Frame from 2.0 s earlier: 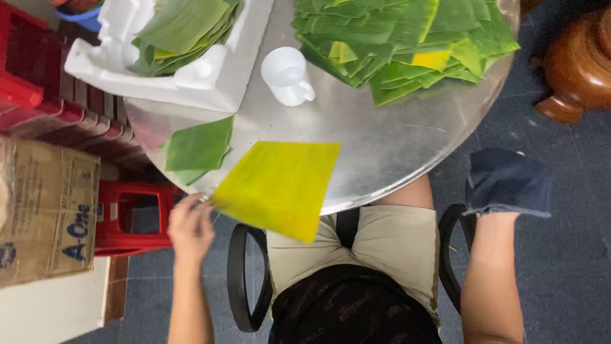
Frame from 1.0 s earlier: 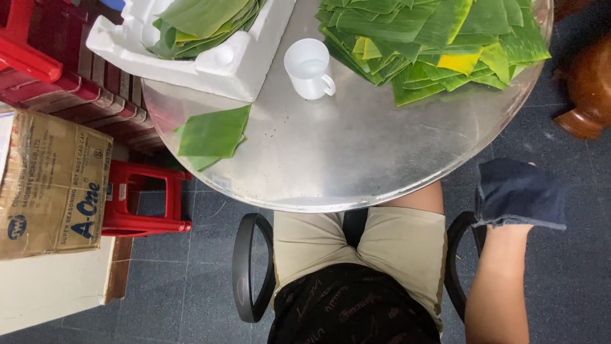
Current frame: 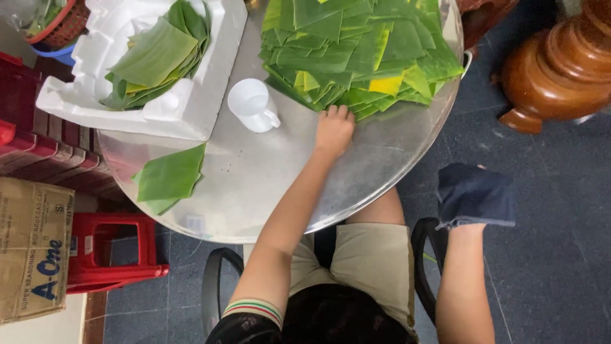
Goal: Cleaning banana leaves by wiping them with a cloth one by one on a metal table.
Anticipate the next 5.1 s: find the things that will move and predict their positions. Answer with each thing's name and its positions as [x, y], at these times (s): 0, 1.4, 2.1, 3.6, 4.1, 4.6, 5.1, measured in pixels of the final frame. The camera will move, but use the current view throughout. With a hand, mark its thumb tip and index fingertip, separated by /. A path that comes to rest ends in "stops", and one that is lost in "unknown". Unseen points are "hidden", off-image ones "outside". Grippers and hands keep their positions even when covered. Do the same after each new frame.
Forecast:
dark blue cloth: [475, 196] [304, 186] [282, 162] [286, 155] [377, 166] [452, 216] [432, 216]
green banana leaf piece: [365, 103] [285, 191] [279, 186] [279, 190] [280, 191] [332, 201] [289, 202]
left hand: [350, 126]/[348, 117] [238, 229]/[231, 220] [225, 230]/[226, 222] [272, 238]/[260, 220] [314, 244]/[294, 216] [301, 209]/[307, 206] [276, 155]/[284, 149]
right hand: [476, 178]/[467, 165] [293, 169]/[293, 161] [272, 164]/[270, 157] [272, 160]/[273, 151] [378, 149]/[377, 144] [430, 198]/[426, 190] [420, 193]/[416, 187]

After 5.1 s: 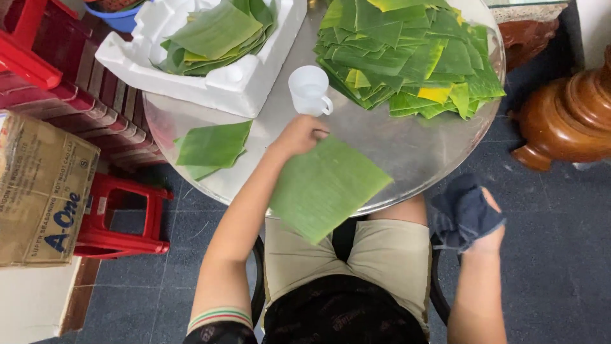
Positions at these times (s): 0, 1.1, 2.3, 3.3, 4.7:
dark blue cloth: [465, 215] [432, 227] [321, 127] [339, 198] [349, 115]
green banana leaf piece: [327, 186] [349, 163] [340, 152] [339, 153] [331, 166]
left hand: [322, 139]/[331, 135] [322, 146]/[326, 117] [296, 153]/[284, 125] [298, 156]/[292, 131] [295, 166]/[287, 137]
right hand: [456, 193]/[452, 187] [441, 209]/[430, 205] [292, 135]/[292, 125] [316, 216]/[312, 215] [333, 114]/[339, 111]

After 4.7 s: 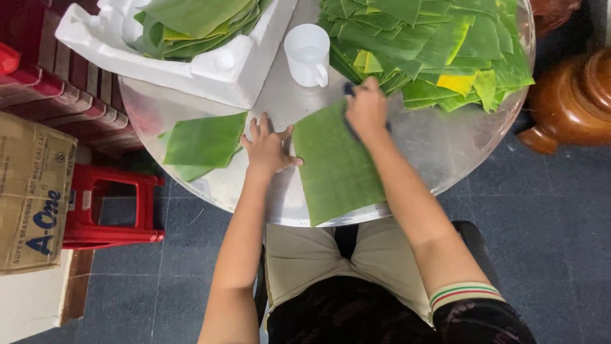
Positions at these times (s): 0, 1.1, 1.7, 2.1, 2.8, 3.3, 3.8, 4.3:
dark blue cloth: [361, 103] [344, 125] [349, 213] [336, 169] [337, 139] [348, 140] [355, 142] [359, 133]
green banana leaf piece: [342, 164] [345, 161] [346, 154] [350, 154] [345, 163] [349, 162] [350, 163] [340, 160]
left hand: [301, 164]/[292, 131] [302, 165]/[292, 136] [301, 167]/[294, 131] [324, 212]/[301, 158] stops
right hand: [343, 102]/[349, 98] [316, 124]/[311, 119] [315, 227]/[314, 219] [306, 173]/[305, 155] [328, 144]/[325, 134] [331, 140]/[332, 133] [335, 135]/[339, 130] [342, 123]/[348, 124]

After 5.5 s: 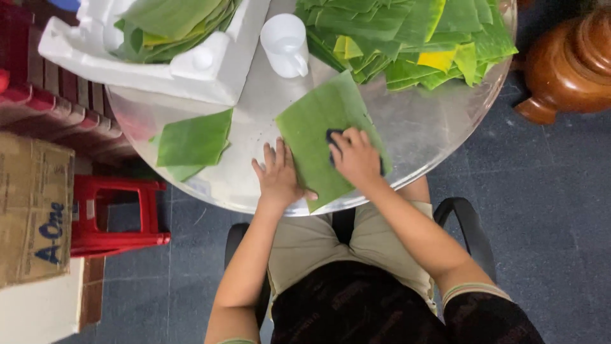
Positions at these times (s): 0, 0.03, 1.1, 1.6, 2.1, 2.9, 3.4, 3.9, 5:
dark blue cloth: [346, 148] [348, 145] [459, 147] [289, 150] [328, 186] [400, 140] stops
green banana leaf piece: [329, 140] [331, 138] [349, 132] [340, 162] [338, 155] [252, 8] [178, 5] outside [174, 11]
left hand: [314, 200]/[287, 148] [315, 200]/[287, 148] [264, 129]/[264, 124] [264, 158]/[265, 148] [271, 153]/[266, 144] [160, 25]/[140, 31] [155, 19]/[143, 36] [166, 23]/[155, 43] [380, 29]/[377, 29]
right hand: [331, 145]/[334, 135] [334, 140]/[337, 132] [468, 123]/[465, 113] [271, 153]/[271, 140] [307, 193]/[305, 181] [396, 138]/[400, 128] stops

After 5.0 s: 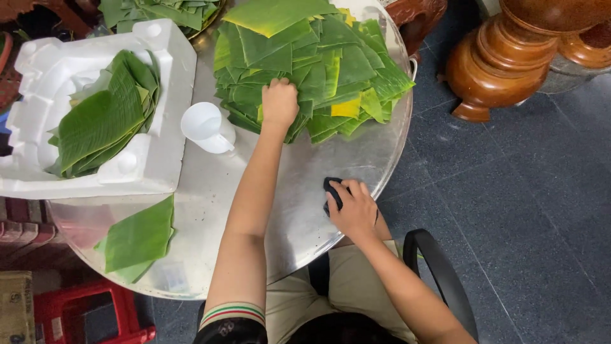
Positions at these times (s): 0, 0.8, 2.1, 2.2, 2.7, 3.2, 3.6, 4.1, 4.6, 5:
dark blue cloth: [333, 193] [346, 196] [260, 225] [264, 199] [237, 202] [299, 163] [262, 196] [250, 209] [245, 252] [302, 200]
green banana leaf piece: [282, 81] [295, 134] [289, 205] [287, 204] [285, 207] [277, 211] [280, 209] [279, 210] [280, 206] [279, 202]
left hand: [294, 95]/[292, 96] [288, 181]/[289, 181] [231, 237]/[227, 224] [230, 239]/[226, 225] [245, 255]/[239, 242] [249, 260]/[240, 248] [247, 262]/[236, 251] [230, 248]/[233, 240] [236, 199]/[242, 177] [240, 195]/[242, 179]
right hand: [328, 192]/[331, 184] [345, 188]/[345, 185] [243, 232]/[238, 226] [247, 207]/[242, 201] [226, 208]/[227, 201] [286, 158]/[289, 150] [256, 202]/[258, 196] [239, 213]/[240, 201] [233, 269]/[228, 260] [292, 204]/[292, 192]

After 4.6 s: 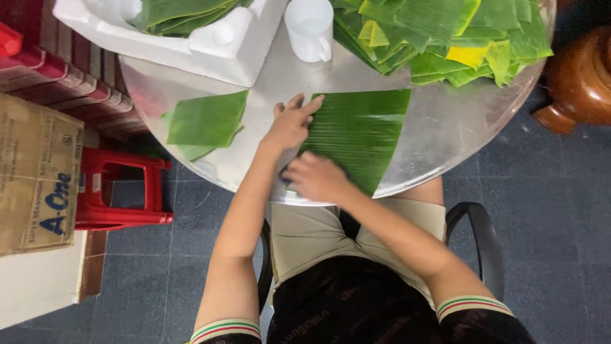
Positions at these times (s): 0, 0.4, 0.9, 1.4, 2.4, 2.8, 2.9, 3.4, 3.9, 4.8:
dark blue cloth: [307, 174] [382, 142] [407, 242] [434, 247] [332, 161] [324, 144] [310, 133] [281, 83] [304, 118] [343, 176]
green banana leaf piece: [351, 141] [349, 138] [353, 141] [351, 139] [356, 135] [351, 132] [351, 129] [349, 131] [353, 130] [355, 132]
left hand: [309, 119]/[323, 98] [313, 117]/[320, 101] [319, 109]/[328, 90] [324, 97]/[328, 91] [349, 209]/[337, 188] [348, 208]/[335, 187] [348, 207]/[335, 186] [340, 202]/[331, 186] [274, 138]/[275, 116] [312, 150]/[287, 118]
right hand: [292, 185]/[288, 175] [369, 142]/[373, 130] [402, 225]/[392, 222] [441, 226]/[427, 222] [331, 167]/[327, 156] [298, 150]/[295, 137] [285, 137]/[285, 125] [252, 91]/[255, 80] [293, 121]/[287, 114] [339, 177]/[331, 179]

